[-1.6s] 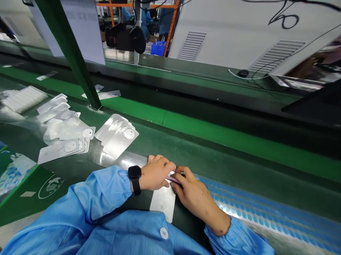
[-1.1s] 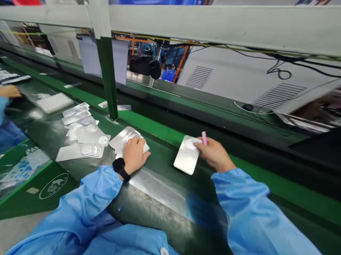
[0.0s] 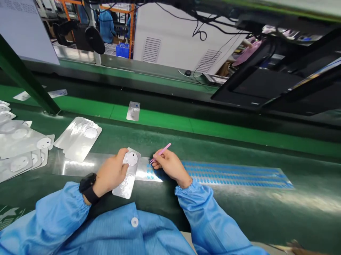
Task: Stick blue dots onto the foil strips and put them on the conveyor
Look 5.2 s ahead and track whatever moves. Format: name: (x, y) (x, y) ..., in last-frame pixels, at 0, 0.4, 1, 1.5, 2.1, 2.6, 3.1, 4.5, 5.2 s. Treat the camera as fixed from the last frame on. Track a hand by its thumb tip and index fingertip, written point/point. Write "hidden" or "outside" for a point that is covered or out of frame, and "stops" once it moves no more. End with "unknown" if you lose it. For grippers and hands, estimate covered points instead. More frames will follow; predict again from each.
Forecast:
pink tweezers: (161, 152) (160, 152) (151, 152) (151, 153) (151, 153) (142, 174) (143, 163) (160, 157) (155, 153)
silver foil plate: (127, 174) (127, 178) (126, 176) (126, 176) (127, 176) (126, 178) (124, 181) (83, 102) (83, 102)
silver foil plate: (84, 142) (84, 142) (84, 142) (84, 142) (84, 142) (84, 142) (84, 142) (124, 170) (129, 180)
blue dot sticker: hidden (149, 167) (138, 165) (137, 166) (139, 165) (139, 165) (139, 166) hidden hidden
left hand: (125, 164)/(128, 153) (132, 171)/(134, 158) (136, 177)/(136, 163) (136, 177)/(136, 164) (135, 176)/(137, 170) (137, 177)/(136, 164) (138, 175)/(138, 159) (122, 157)/(123, 152) (133, 179)/(135, 163)
right hand: (150, 155)/(154, 158) (149, 154)/(153, 159) (140, 153)/(144, 158) (141, 154)/(144, 159) (142, 156)/(144, 159) (141, 173)/(137, 170) (141, 170)/(139, 161) (150, 161)/(153, 164) (144, 154)/(148, 159)

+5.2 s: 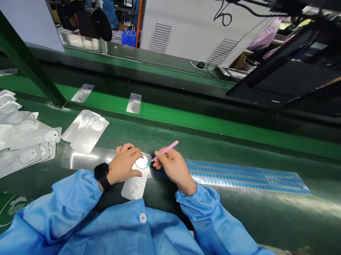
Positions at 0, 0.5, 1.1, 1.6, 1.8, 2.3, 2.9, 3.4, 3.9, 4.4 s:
pink tweezers: (165, 151) (162, 151) (161, 152) (161, 152) (161, 152) (148, 171) (150, 161) (171, 99) (172, 158) (170, 160)
silver foil plate: (136, 177) (137, 177) (137, 177) (138, 177) (138, 177) (138, 177) (137, 179) (149, 109) stops
silver foil plate: (90, 135) (90, 135) (90, 135) (90, 135) (90, 135) (90, 135) (90, 135) (94, 133) (82, 127) (134, 172)
left hand: (141, 175)/(142, 160) (142, 177)/(143, 161) (142, 178)/(143, 162) (142, 177)/(145, 167) (142, 177)/(145, 167) (142, 177)/(143, 161) (143, 176)/(144, 157) (100, 130)/(91, 122) (83, 116)/(80, 107) (132, 156)/(135, 155)
right hand: (154, 152)/(157, 157) (151, 151)/(153, 156) (151, 153)/(153, 156) (151, 154)/(152, 157) (151, 155)/(152, 158) (150, 171)/(145, 166) (148, 168)/(147, 158) (161, 107)/(162, 108) (164, 158)/(163, 163) (160, 162)/(163, 164)

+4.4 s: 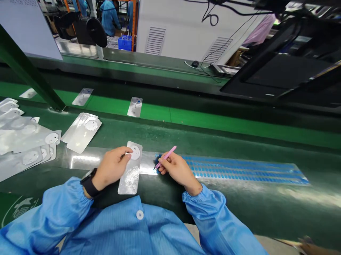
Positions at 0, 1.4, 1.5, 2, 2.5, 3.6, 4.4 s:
pink tweezers: (166, 157) (157, 148) (157, 148) (156, 149) (156, 149) (144, 174) (145, 176)
silver foil plate: (131, 169) (137, 178) stops
left hand: (129, 154)/(132, 153) (140, 175)/(139, 159) (140, 175)/(139, 159) (140, 175)/(140, 160) (138, 172)/(143, 166) (138, 171)/(140, 163) (139, 173)/(140, 162)
right hand: (156, 159)/(160, 161) (148, 150)/(150, 154) (148, 150)/(150, 154) (148, 150)/(150, 154) (148, 151)/(149, 154) (149, 170)/(141, 165) (147, 169)/(141, 162)

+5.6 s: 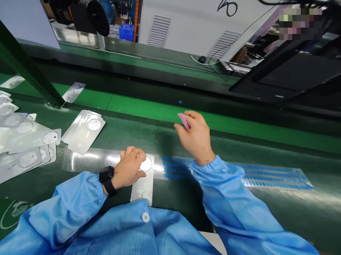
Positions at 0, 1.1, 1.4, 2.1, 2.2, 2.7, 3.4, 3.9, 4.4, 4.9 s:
pink tweezers: (184, 121) (152, 164) (152, 158) (168, 157) (167, 158) (164, 156) (164, 149) (190, 144) (199, 145) (200, 146)
left hand: (144, 175)/(143, 163) (145, 175)/(144, 162) (144, 174)/(145, 158) (144, 174)/(147, 157) (144, 174)/(147, 158) (144, 174)/(146, 158) (146, 159)/(147, 162) (140, 135)/(143, 138) (133, 100)/(134, 100) (132, 97)/(130, 97)
right hand: (174, 129)/(173, 127) (154, 167)/(152, 170) (155, 160)/(154, 162) (160, 156)/(161, 160) (159, 157)/(160, 160) (155, 155)/(157, 160) (157, 148)/(156, 152) (183, 142)/(178, 144) (193, 141)/(186, 144) (193, 142)/(186, 146)

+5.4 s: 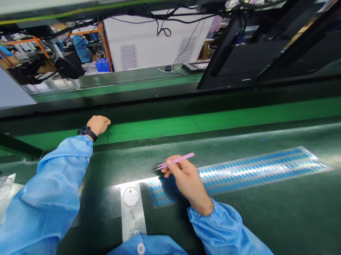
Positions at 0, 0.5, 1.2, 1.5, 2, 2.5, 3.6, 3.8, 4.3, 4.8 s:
pink tweezers: (175, 161) (177, 161) (160, 164) (161, 164) (160, 163) (146, 172) (146, 173) (147, 173) (157, 176) (143, 201)
blue dot sticker: hidden hidden hidden hidden (156, 179) (140, 190) (140, 190) (140, 190) (139, 190) hidden
left hand: (109, 123)/(110, 124) (105, 133)/(106, 130) (131, 200)/(134, 186) (133, 203)/(134, 188) (134, 204)/(134, 187) (136, 208)/(133, 187) (135, 206)/(136, 191) (134, 206)/(137, 196) (135, 205)/(138, 195) (137, 204)/(136, 188)
right hand: (166, 159)/(165, 163) (167, 161)/(167, 161) (150, 167)/(156, 170) (151, 168)/(157, 168) (150, 167)/(157, 170) (137, 177)/(141, 181) (139, 177)/(141, 181) (139, 178)/(141, 181) (147, 181)/(145, 184) (143, 201)/(137, 194)

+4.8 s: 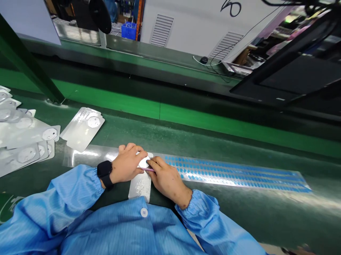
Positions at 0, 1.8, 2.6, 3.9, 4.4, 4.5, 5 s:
pink tweezers: (150, 169) (177, 157) (174, 148) (159, 146) (159, 147) (159, 147) (173, 146)
silver foil plate: (141, 178) (111, 97) stops
silver foil plate: (86, 132) (102, 143) (137, 171) (139, 177) stops
blue dot sticker: hidden hidden (163, 162) (147, 161) stops
left hand: (144, 170)/(146, 158) (102, 134)/(101, 118) (139, 168)/(142, 153) (144, 177)/(144, 159) (145, 176)/(144, 158) (144, 176)/(144, 161) (144, 177)/(145, 164)
right hand: (150, 169)/(144, 163) (168, 159)/(167, 161) (163, 151)/(166, 155) (150, 149)/(151, 154) (150, 150)/(152, 153) (150, 150)/(152, 153) (163, 150)/(160, 153)

